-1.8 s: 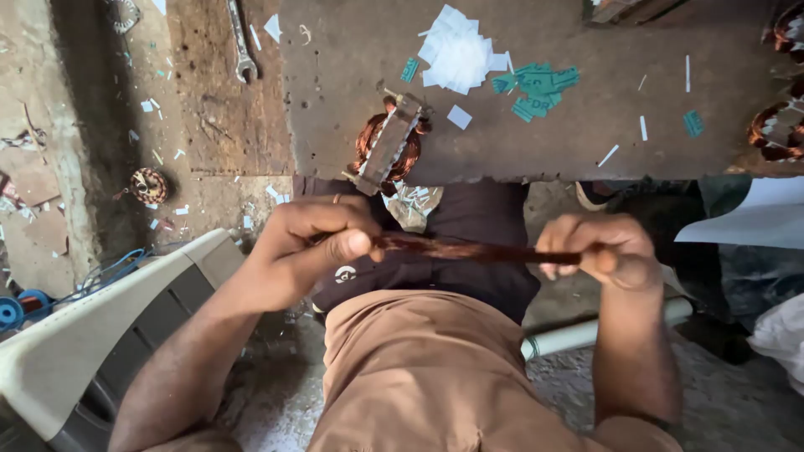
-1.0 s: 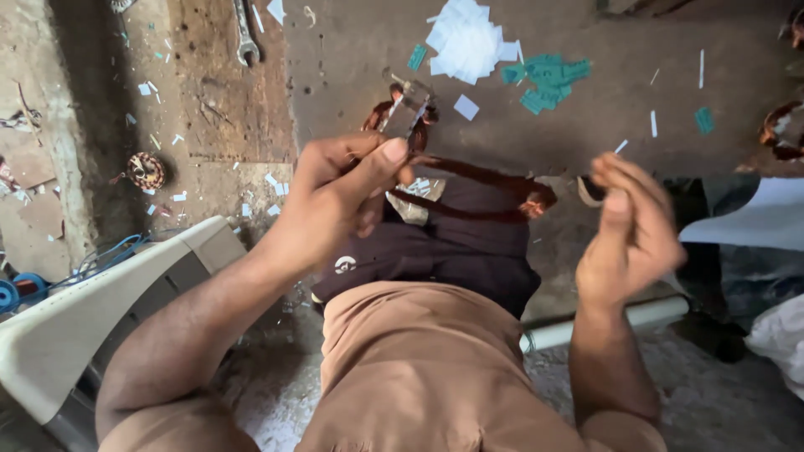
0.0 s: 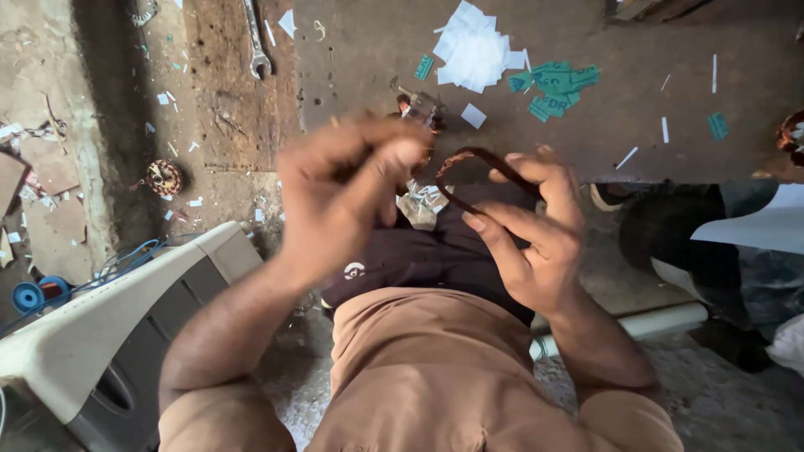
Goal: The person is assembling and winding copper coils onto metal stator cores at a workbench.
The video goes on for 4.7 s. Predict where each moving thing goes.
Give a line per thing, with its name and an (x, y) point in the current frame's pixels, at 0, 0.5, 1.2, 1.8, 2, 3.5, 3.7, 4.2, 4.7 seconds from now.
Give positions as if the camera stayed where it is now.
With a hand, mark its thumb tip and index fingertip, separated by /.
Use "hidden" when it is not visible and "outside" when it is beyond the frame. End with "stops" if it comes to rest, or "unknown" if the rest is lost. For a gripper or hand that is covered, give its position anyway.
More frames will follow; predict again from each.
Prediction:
metal stator core with copper windings: (418, 116) (418, 116) (398, 134) (395, 142) (395, 142) (404, 140) (399, 140) (397, 140) (392, 138)
copper wire coil loop: (496, 186) (545, 235) (507, 219) (489, 184) (471, 170) (440, 156) (437, 155) (434, 158) (452, 170)
left hand: (410, 142)/(416, 135) (341, 86)/(347, 94) (388, 142)/(390, 138) (338, 113)/(340, 115) (290, 98)/(297, 96) (376, 121)/(388, 107) (370, 124)/(380, 112) (369, 129)/(393, 117) (382, 122)/(394, 103)
right hand: (472, 218)/(478, 200) (513, 244)/(523, 235) (466, 230)/(476, 218) (444, 198)/(454, 187) (423, 179)/(435, 170) (442, 158)/(442, 146) (439, 156)/(442, 147) (440, 152)/(441, 143) (509, 142)/(508, 130)

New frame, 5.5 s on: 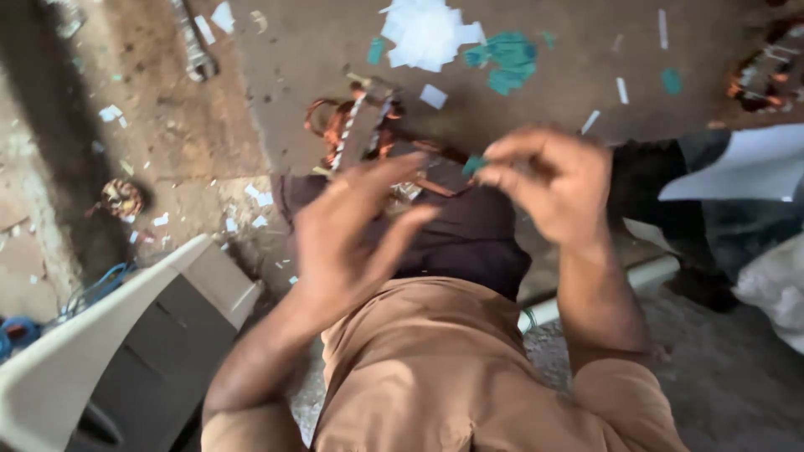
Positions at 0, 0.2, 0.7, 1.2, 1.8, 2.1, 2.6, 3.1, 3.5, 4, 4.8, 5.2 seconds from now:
metal stator core with copper windings: (359, 128) (359, 128) (359, 128) (368, 136) (360, 133) (355, 135) (374, 136) (374, 136) (374, 136) (377, 142) (373, 141) (370, 140)
copper wire coil loop: (425, 161) (425, 161) (425, 161) (407, 151) (398, 152) (424, 158) (428, 155) (428, 155) (428, 155) (416, 161) (422, 156) (423, 163)
green insulation paper piece: (474, 164) (450, 200) (436, 161) hidden hidden hidden hidden hidden hidden hidden hidden hidden
green insulation paper piece: hidden hidden hidden hidden hidden hidden (493, 131) (441, 218) (406, 168) hidden hidden hidden
left hand: (427, 209)/(413, 163) (435, 207)/(437, 183) (325, 167)/(328, 172) (340, 116)/(351, 97) (323, 122)/(346, 99) (319, 122)/(340, 98) (329, 162)/(313, 152) (431, 231)/(430, 209) (300, 138)/(306, 131) (336, 166)/(344, 145) (316, 133)/(324, 136) (324, 124)/(326, 98)
right hand: (489, 167)/(499, 149) (457, 200)/(464, 178) (440, 181)/(450, 167) (402, 147)/(409, 134) (412, 153)/(403, 131) (509, 94)/(509, 89) (505, 142)/(511, 128) (444, 221)/(453, 202) (400, 174)/(407, 159) (392, 174)/(404, 166) (414, 187)/(410, 172) (465, 186)/(459, 181)

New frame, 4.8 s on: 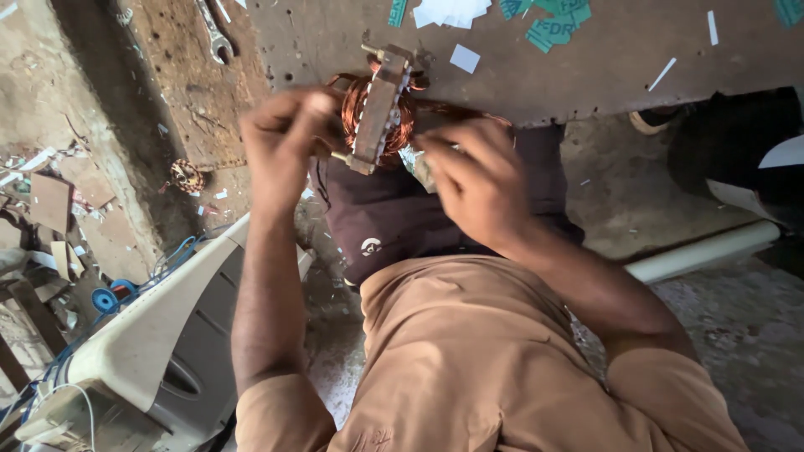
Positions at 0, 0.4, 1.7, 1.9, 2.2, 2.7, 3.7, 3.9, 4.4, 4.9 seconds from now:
metal stator core with copper windings: (378, 108) (371, 108) (372, 65) (372, 65) (372, 65) (372, 65) (372, 65) (372, 65) (371, 111) (388, 125)
copper wire coil loop: (433, 123) (438, 130) (458, 137) (474, 145) (488, 142) (458, 134) (482, 81) (480, 85) (455, 93) (446, 108)
left hand: (325, 102)/(334, 106) (332, 93)/(331, 63) (335, 59)/(342, 60) (469, 76)/(498, 62) (560, 118)/(557, 113) (590, 83)/(572, 78) outside (522, 6)/outside (302, 73)/(313, 96) (377, 139)/(377, 125)
right hand: (431, 158)/(425, 141) (493, 154)/(486, 149) (550, 164)/(558, 155) (553, 173)/(558, 160) (570, 142)/(573, 137) (503, 161)/(463, 148) (473, 88)/(456, 72) (465, 97)/(454, 66) (419, 139)/(421, 127) (411, 159)/(409, 149)

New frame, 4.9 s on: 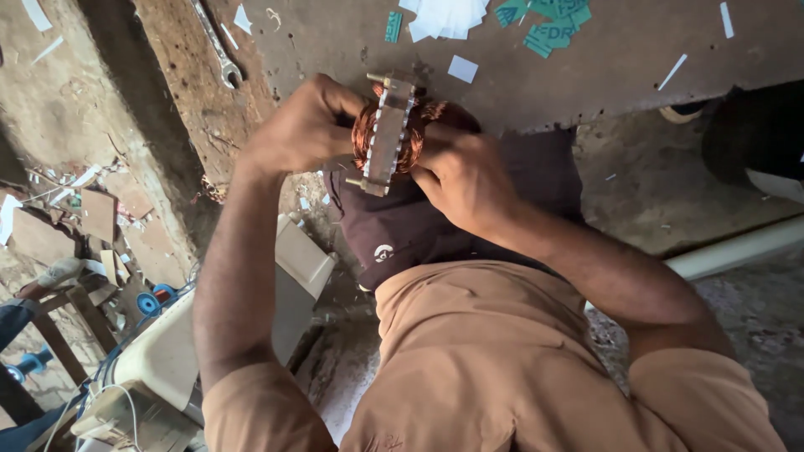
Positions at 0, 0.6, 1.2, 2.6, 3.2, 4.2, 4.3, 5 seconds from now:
metal stator core with copper windings: (388, 136) (371, 127) (381, 133) (372, 124) (377, 131) stops
copper wire coil loop: (436, 119) (427, 116) (426, 120) (411, 106) (401, 119) (409, 114) (412, 115) (419, 126)
left hand: (378, 150)/(378, 136) (360, 143)/(379, 128) (369, 144)/(375, 128) (361, 122)/(362, 101) (356, 110)/(363, 84) (341, 120)/(341, 93) (346, 127)/(351, 106) (362, 125)/(370, 107)
right hand: (411, 169)/(409, 159) (405, 159)/(404, 146) (410, 165)/(413, 158) (411, 152)/(406, 145) (415, 177)/(398, 162) (431, 140)/(434, 91) (442, 135)/(452, 103) (426, 145)/(407, 129)

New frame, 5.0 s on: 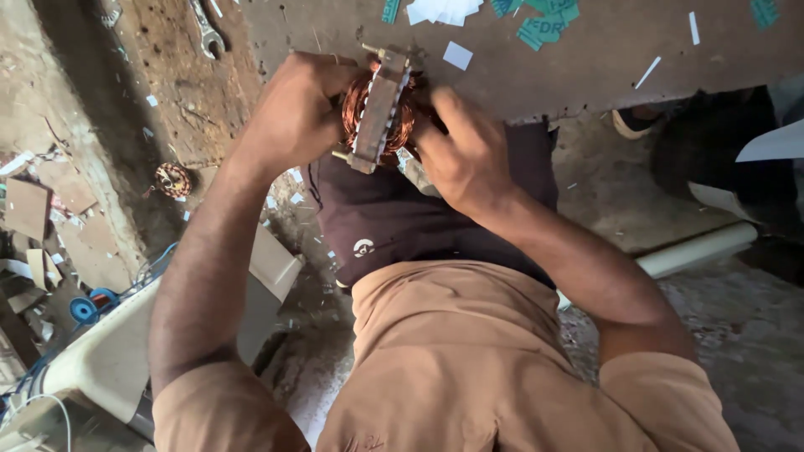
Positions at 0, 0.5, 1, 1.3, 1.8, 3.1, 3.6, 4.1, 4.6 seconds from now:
metal stator core with copper windings: (378, 110) (375, 107) (378, 108) (379, 108) (376, 107) (369, 114) (367, 115) (340, 109) (341, 95)
copper wire coil loop: (417, 110) (423, 132) (421, 128) (419, 128) (416, 127) (428, 134) (408, 124) (381, 113) (396, 129)
left hand: (359, 106)/(368, 89) (344, 108)/(370, 81) (365, 101)/(369, 89) (358, 98)/(364, 72) (343, 95)/(363, 64) (350, 91)/(358, 74) (343, 115)/(347, 101) (309, 93)/(322, 83) (357, 87)/(375, 35)
right hand: (423, 131)/(407, 112) (439, 129)/(445, 107) (430, 110)/(421, 92) (425, 107)/(423, 93) (421, 109)/(421, 92) (460, 129)/(460, 118) (405, 162)/(391, 146) (383, 151)/(375, 143) (469, 164)/(464, 147)

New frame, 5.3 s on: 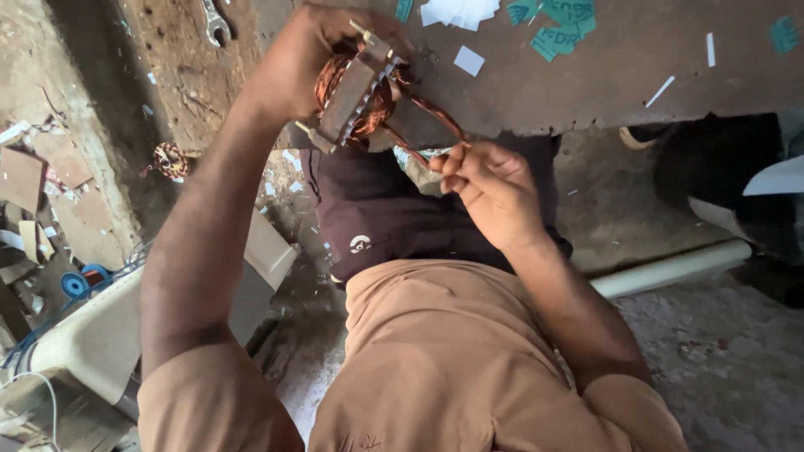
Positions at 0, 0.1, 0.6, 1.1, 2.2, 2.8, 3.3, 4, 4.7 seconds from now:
metal stator core with copper windings: (353, 94) (347, 89) (330, 121) (346, 110) (359, 117) (348, 122) (341, 124) (344, 126) (356, 123)
copper wire coil loop: (420, 131) (420, 127) (413, 100) (414, 98) (398, 105) (386, 103) (384, 108) (388, 108) (394, 108)
left hand: (386, 90)/(394, 54) (385, 96)/(394, 63) (361, 88)/(337, 38) (375, 94)/(384, 39) (338, 116)/(324, 109) (335, 120)/(338, 122) (330, 136)/(345, 133) (340, 128)/(353, 121) (347, 128)/(358, 121)
right hand: (478, 162)/(460, 151) (471, 154)/(456, 149) (453, 168)/(429, 130) (472, 103)/(460, 101) (403, 152)/(393, 143) (383, 141)/(384, 135) (379, 147)/(381, 141) (384, 147)/(389, 147) (388, 149)/(394, 139)

